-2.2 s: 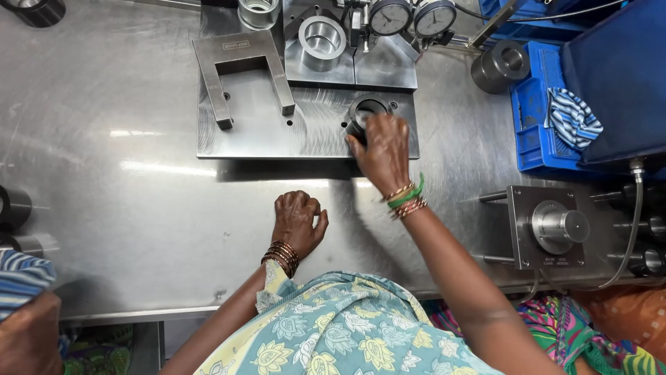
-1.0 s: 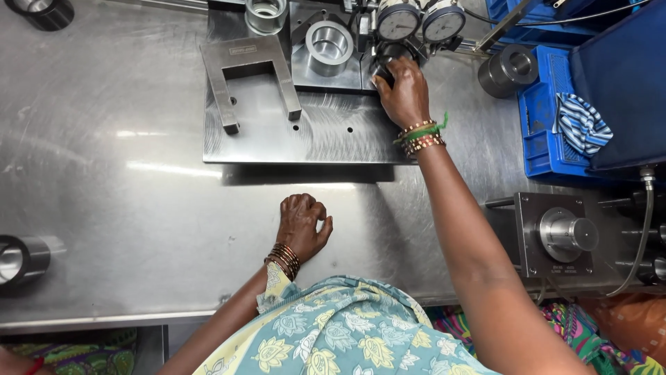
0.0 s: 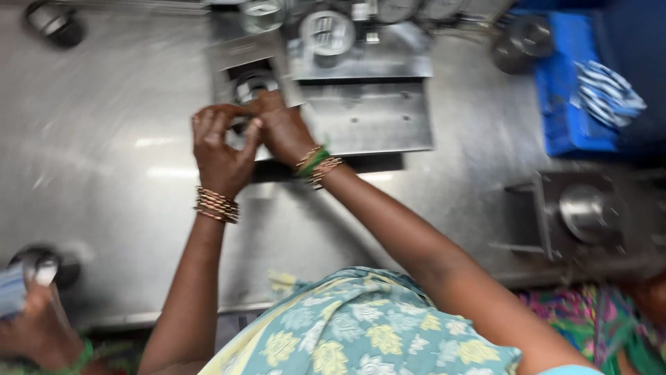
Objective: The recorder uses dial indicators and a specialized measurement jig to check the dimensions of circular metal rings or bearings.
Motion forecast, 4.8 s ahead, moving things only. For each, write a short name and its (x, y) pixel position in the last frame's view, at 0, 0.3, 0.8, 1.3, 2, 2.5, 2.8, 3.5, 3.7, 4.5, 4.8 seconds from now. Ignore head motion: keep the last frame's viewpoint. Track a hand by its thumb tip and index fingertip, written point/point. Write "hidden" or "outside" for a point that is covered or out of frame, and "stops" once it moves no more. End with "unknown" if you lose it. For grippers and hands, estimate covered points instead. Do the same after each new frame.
black metal ring with shiny bore: (254, 89) (259, 79) (262, 77) (269, 75) (276, 83) (269, 80) (262, 85) stops
black metal ring with shiny bore: hidden hidden hidden hidden outside outside (641, 209) (610, 215) (607, 219) (593, 212) (594, 209)
left hand: (258, 121)/(245, 115) (305, 111)/(273, 95) (285, 119)/(255, 100) (293, 115)/(271, 104) (288, 116)/(271, 103) (287, 117)/(274, 105) (287, 121)/(271, 106) (285, 119)/(273, 105) (285, 119)/(271, 105) (291, 113)/(272, 96) (290, 112)/(271, 95)
right hand: (251, 120)/(247, 109) (313, 169)/(307, 144) outside (646, 251)/outside (638, 227)/outside outside (602, 212)/(663, 199) (571, 211)/(628, 203) (579, 216)/(650, 233) (615, 200)/(615, 239) (576, 193)/(619, 193)

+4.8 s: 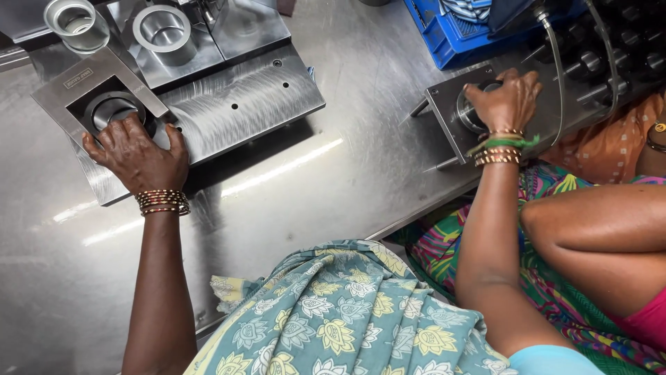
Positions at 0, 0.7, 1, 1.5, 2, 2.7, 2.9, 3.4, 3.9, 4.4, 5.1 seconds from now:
black metal ring with shiny bore: (114, 116) (113, 117) (118, 116) (118, 117) (113, 121) (113, 122) (111, 118) (126, 126) (159, 249) (30, 315) (35, 288)
black metal ring with shiny bore: (485, 102) (489, 101) (490, 96) (509, 52) (225, 91) (220, 40) (215, 17) (210, 12) (107, 194) (3, 183) (97, 113)
left hand: (164, 132)/(135, 123) (163, 130)/(137, 124) (170, 126)/(138, 121) (168, 126)/(135, 118) (164, 129)/(133, 123) (163, 128)/(134, 123) (162, 127)/(134, 120) (169, 124)/(148, 131) (196, 233)/(184, 257) (59, 284)/(46, 307) (167, 130)/(124, 127)
right hand: (464, 94)/(499, 78) (463, 90)/(523, 86) (460, 97)/(516, 86) (477, 67)/(530, 39) (233, 109)/(254, 74) (235, 70)/(242, 50) (231, 52)/(236, 32) (221, 36)/(226, 15) (183, 191)/(183, 172) (108, 177)/(101, 156) (299, 131)/(301, 115)

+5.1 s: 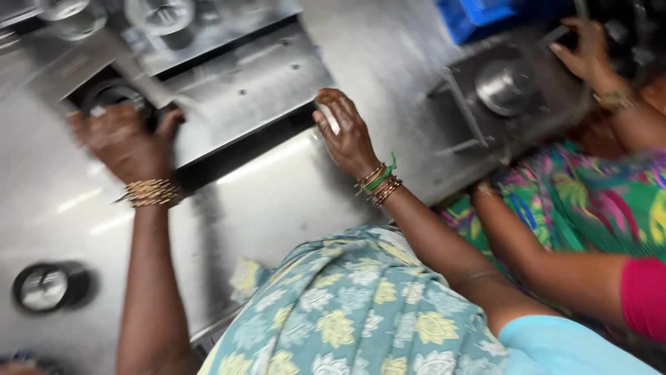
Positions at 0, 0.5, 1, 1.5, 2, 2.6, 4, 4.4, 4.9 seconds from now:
black metal ring with shiny bore: (114, 104) (251, 202) (132, 242) (135, 259) (135, 259) hidden hidden hidden hidden
left hand: (177, 119)/(134, 117) (252, 212)/(230, 232) (155, 242)/(125, 255) (162, 264)/(127, 267) (244, 206)/(218, 197) (254, 205)/(229, 197) (251, 211)/(235, 200) stops
right hand: (314, 118)/(315, 101) (497, 75)/(493, 81) (374, 129)/(372, 129) (343, 167)/(347, 164) (364, 189)/(368, 186) (374, 190)/(375, 184) (366, 193)/(371, 187) stops

